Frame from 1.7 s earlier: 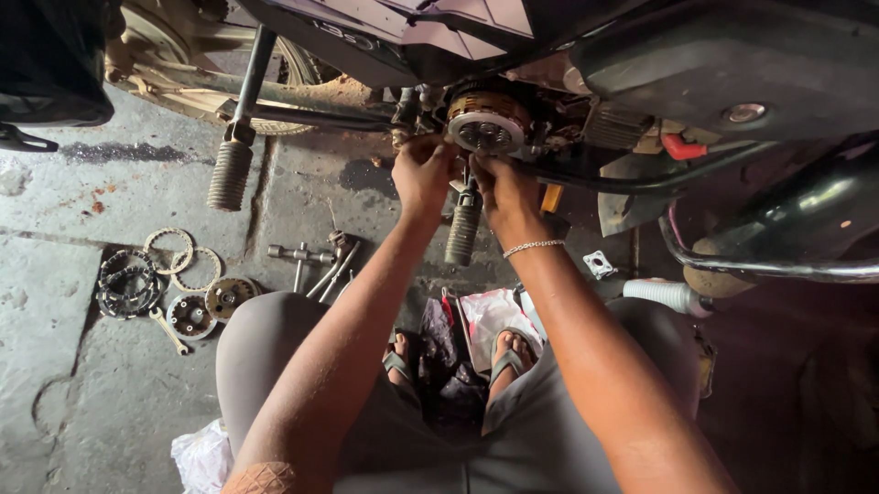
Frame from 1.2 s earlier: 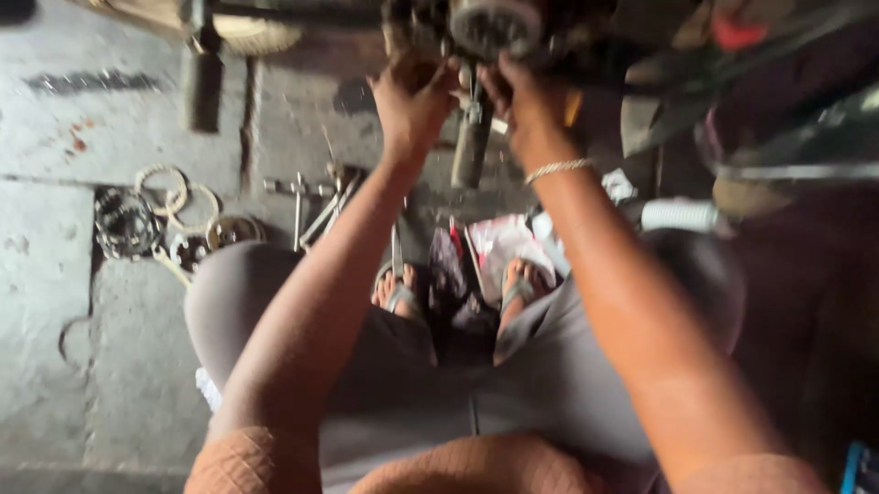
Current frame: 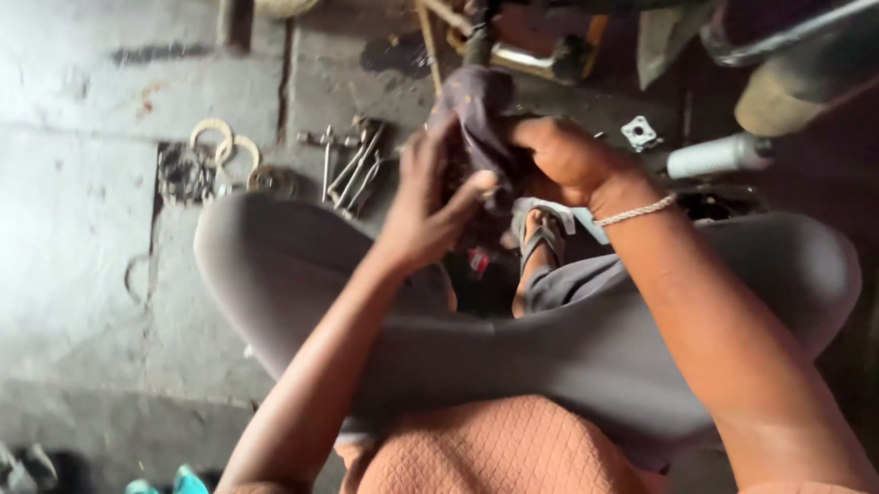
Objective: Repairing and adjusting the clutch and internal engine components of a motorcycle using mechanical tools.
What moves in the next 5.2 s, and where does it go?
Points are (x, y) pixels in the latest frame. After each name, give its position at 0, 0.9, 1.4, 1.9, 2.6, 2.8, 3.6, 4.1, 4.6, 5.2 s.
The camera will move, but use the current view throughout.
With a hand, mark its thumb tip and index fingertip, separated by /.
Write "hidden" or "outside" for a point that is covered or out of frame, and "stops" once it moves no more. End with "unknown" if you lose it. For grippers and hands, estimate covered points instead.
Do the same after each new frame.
dark dotted cloth rag: (481, 134) (456, 150) (477, 233) (654, 194) (461, 238) (458, 230) (463, 176) (457, 180) hidden hidden
left hand: (484, 180)/(451, 116) (534, 152)/(569, 138) (522, 100)/(528, 78) (602, 117)/(607, 118) (424, 181)/(430, 174) (424, 180)/(427, 178) (433, 189)/(432, 190) (439, 189)/(439, 184) (426, 209)/(436, 231) (486, 257)/(489, 250)
right hand: (496, 135)/(472, 154) (563, 89)/(564, 70) (586, 172)/(567, 153) (820, 143)/(814, 139) (616, 322)/(614, 315) (602, 319)/(603, 313) (714, 245)/(727, 239) (663, 215)/(674, 210) (653, 125)/(656, 127) (533, 194)/(525, 191)

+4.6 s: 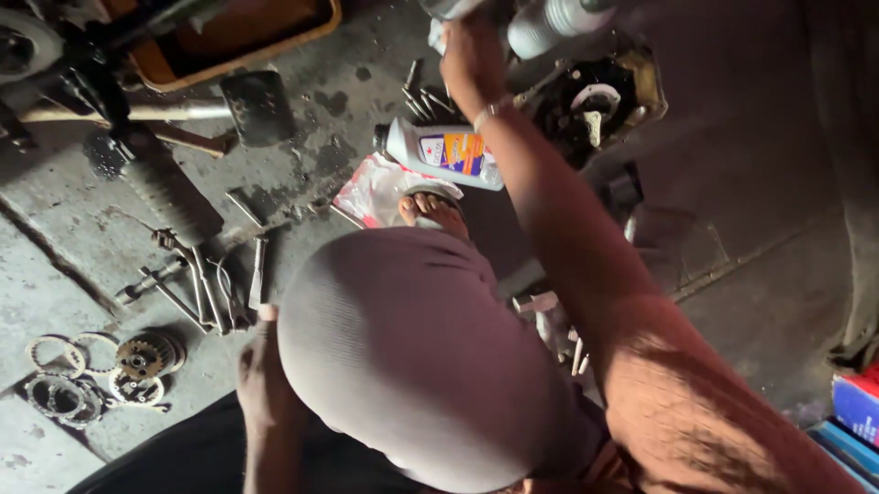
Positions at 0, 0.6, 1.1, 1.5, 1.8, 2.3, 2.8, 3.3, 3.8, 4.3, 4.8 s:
dark dotted cloth rag: hidden hidden hidden hidden (333, 364) (190, 438) (140, 343) (160, 345) (153, 352) (112, 385) (241, 238)
square silver clutch lifter plate: (439, 34) hidden hidden hidden (254, 413) outside outside outside outside outside (140, 81)
small steel bolt: hidden (475, 7) (478, 52) (480, 87) (481, 107) (323, 380) (53, 271) (71, 272) (88, 273) (103, 274) (192, 209)
left hand: (255, 327)/(287, 333) (363, 309)/(368, 292) (339, 318)/(341, 297) (350, 324)/(339, 290) (330, 352)/(285, 324) (75, 408)/(59, 354) (31, 288)/outside (93, 282)/outside (83, 296)/outside (40, 334)/outside (118, 173)/(64, 132)
right hand: (440, 37)/(445, 37) (349, 229)/(346, 225) (439, 9)/outside (446, 36)/(457, 12) (484, 107)/(485, 109) (322, 305)/(284, 253) (79, 228)/(87, 204) (94, 253)/(63, 244) (139, 230)/(127, 205) (105, 229)/(106, 200) outside

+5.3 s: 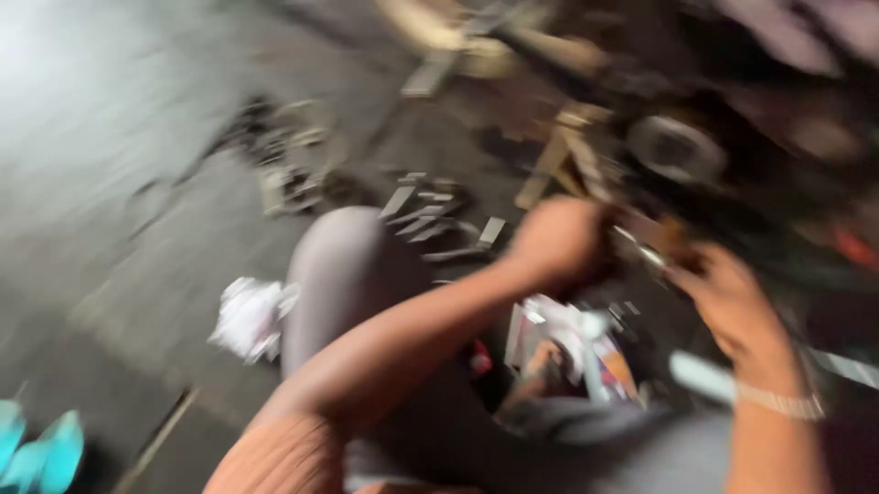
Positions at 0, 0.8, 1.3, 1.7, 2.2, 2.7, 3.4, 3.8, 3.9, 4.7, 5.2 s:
dark dotted cloth rag: (584, 274) (600, 271) (600, 282) (602, 282) (584, 263) (588, 240) stops
square silver clutch lifter plate: (635, 236) (640, 232) (642, 244) (653, 227) (629, 206) (629, 180) (636, 176) stops
small steel bolt: (651, 255) (657, 231) hidden hidden hidden hidden hidden hidden hidden hidden hidden
left hand: (610, 256)/(605, 230) (634, 221)/(641, 192) (631, 241)/(641, 219) (636, 240)/(656, 197) (619, 213)/(610, 193) (615, 176)/(611, 179) (614, 162)/(614, 167) (621, 161)/(620, 166) stops
right hand: (673, 274)/(675, 252) (668, 242)/(669, 228) (649, 249)/(658, 231) (662, 239)/(668, 222) (641, 235)/(661, 215) (651, 193)/(664, 186) (645, 189)/(659, 188) (649, 188)/(665, 187) (650, 189)/(664, 188) (657, 188)/(674, 189) (653, 189)/(679, 191)

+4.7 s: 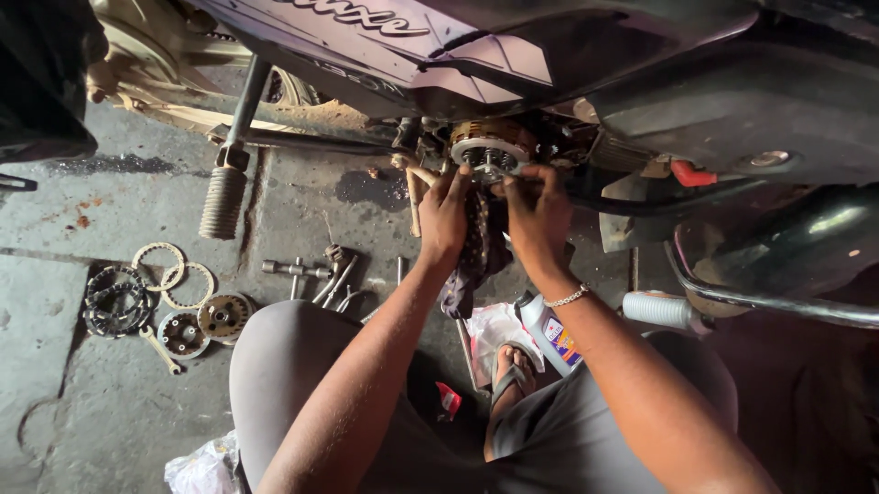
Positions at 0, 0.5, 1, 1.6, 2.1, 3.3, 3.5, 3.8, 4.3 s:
right hand: (508, 180)/(524, 173) (506, 181)/(529, 172) (510, 181)/(526, 171) (512, 181)/(529, 175) (481, 173)/(496, 175) (489, 168)/(508, 164) (492, 169)/(510, 165) (498, 191)/(500, 190) (494, 190)/(492, 180)

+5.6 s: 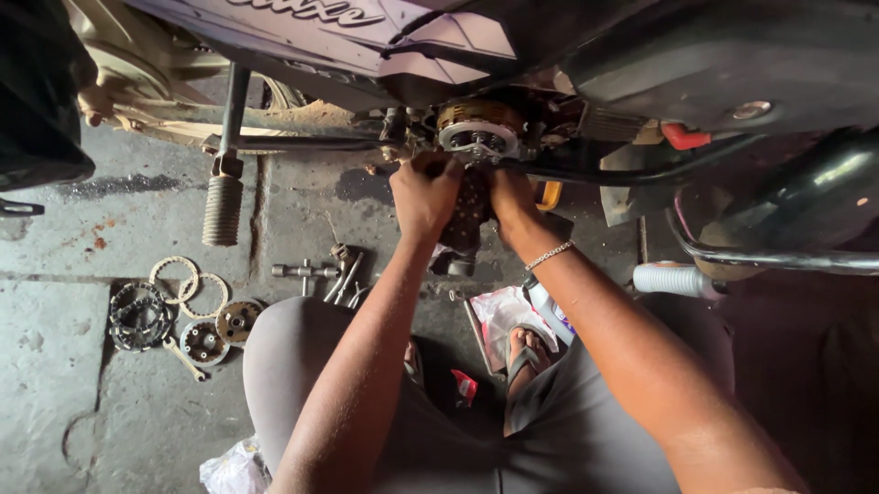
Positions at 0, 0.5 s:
dark dotted cloth rag: (464, 220) (484, 203)
square silver clutch lifter plate: (477, 152) (499, 138)
left hand: (457, 158)/(446, 154) (484, 147)/(452, 142)
right hand: (490, 168)/(481, 167) (509, 159)/(492, 161)

